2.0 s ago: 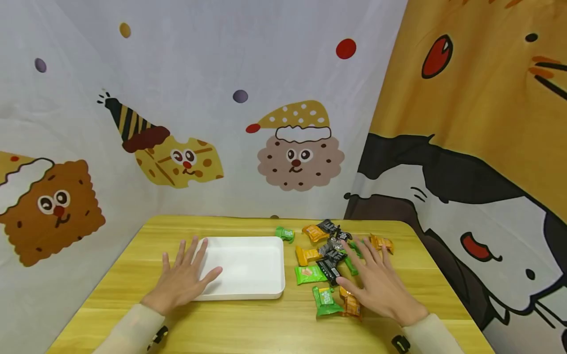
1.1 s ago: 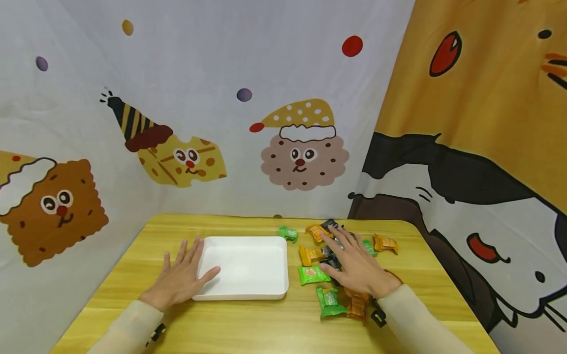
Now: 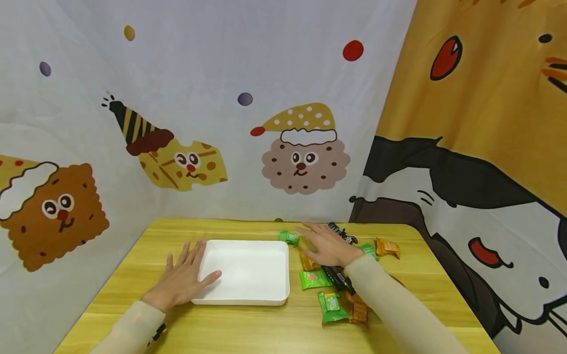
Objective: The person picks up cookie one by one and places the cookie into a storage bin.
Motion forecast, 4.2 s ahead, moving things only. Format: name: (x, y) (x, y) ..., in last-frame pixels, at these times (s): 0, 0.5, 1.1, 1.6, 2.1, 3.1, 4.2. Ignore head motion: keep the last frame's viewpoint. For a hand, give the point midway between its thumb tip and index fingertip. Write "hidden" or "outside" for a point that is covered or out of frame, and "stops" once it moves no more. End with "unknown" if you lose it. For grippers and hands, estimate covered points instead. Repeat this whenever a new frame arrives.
small green wrapped cookie: (289, 237) (289, 237) (287, 239) (288, 240) (288, 237) (268, 237) (218, 261)
right hand: (300, 240) (291, 241) (286, 243) (287, 244) (287, 239) (266, 239) (221, 261)

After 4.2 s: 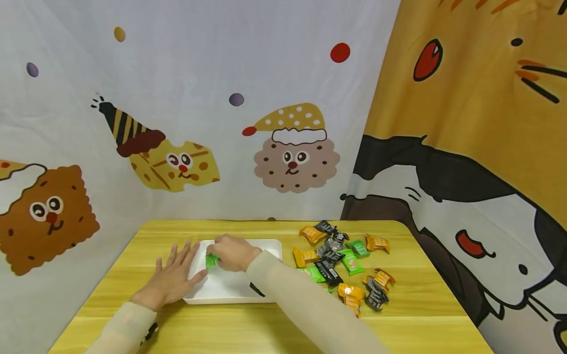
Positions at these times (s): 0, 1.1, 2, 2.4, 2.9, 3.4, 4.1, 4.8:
right hand: (214, 261) (233, 262) (280, 242) (297, 237) (307, 235) (308, 237) (304, 240) (304, 240)

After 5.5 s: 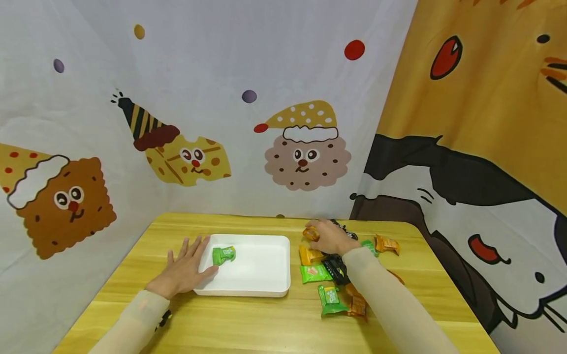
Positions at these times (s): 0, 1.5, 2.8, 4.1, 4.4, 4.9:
orange wrapped cookie: (311, 233) (267, 242) (243, 253) (249, 251) stops
right hand: (309, 237) (264, 246) (242, 256) (268, 263) (282, 265) (308, 281)

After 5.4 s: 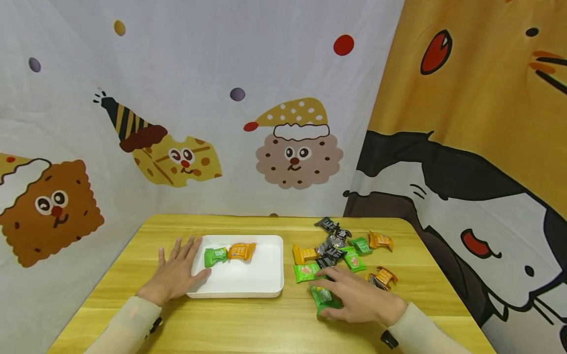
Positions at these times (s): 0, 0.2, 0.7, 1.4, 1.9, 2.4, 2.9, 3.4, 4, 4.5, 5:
green wrapped cookie: (325, 300) (325, 302) (325, 303) (324, 304) (324, 303) (322, 302) (321, 303) (317, 297) (307, 285) (288, 272) (271, 258)
right hand: (314, 301) (315, 307) (314, 309) (314, 307) (314, 306) (317, 305) (316, 306) (314, 302) (303, 290) (285, 277) (268, 263)

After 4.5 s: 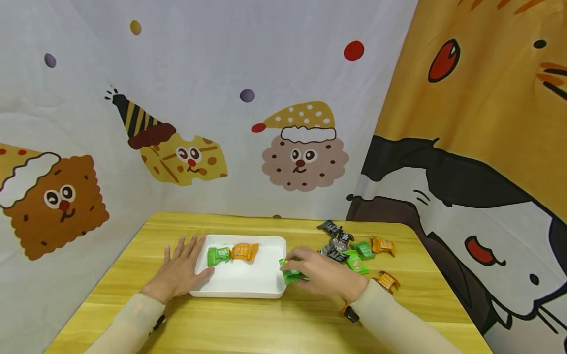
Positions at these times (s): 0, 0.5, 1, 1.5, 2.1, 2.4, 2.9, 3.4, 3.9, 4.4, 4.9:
green wrapped cookie: (292, 273) (275, 259) (268, 253) stops
right hand: (289, 278) (272, 264) (265, 257) (261, 260) (273, 259) (284, 264) (306, 273) (331, 295) (344, 309) stops

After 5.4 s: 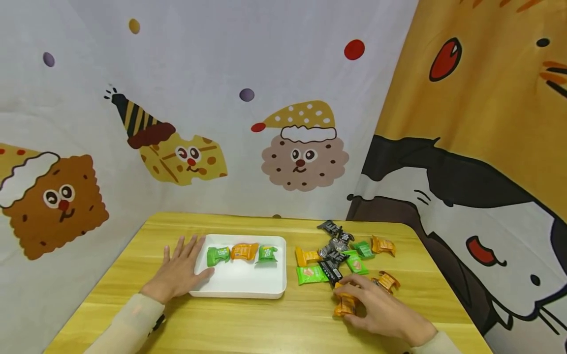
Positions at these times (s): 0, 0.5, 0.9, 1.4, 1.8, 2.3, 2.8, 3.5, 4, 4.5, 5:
orange wrapped cookie: (346, 303) (331, 294) (321, 289) (311, 284) (304, 282) (291, 280) (278, 279) (271, 280) (269, 281) stops
right hand: (339, 307) (326, 298) (316, 292) (308, 286) (300, 284) (287, 282) (274, 282) (267, 284) (266, 285) (267, 284) (290, 283)

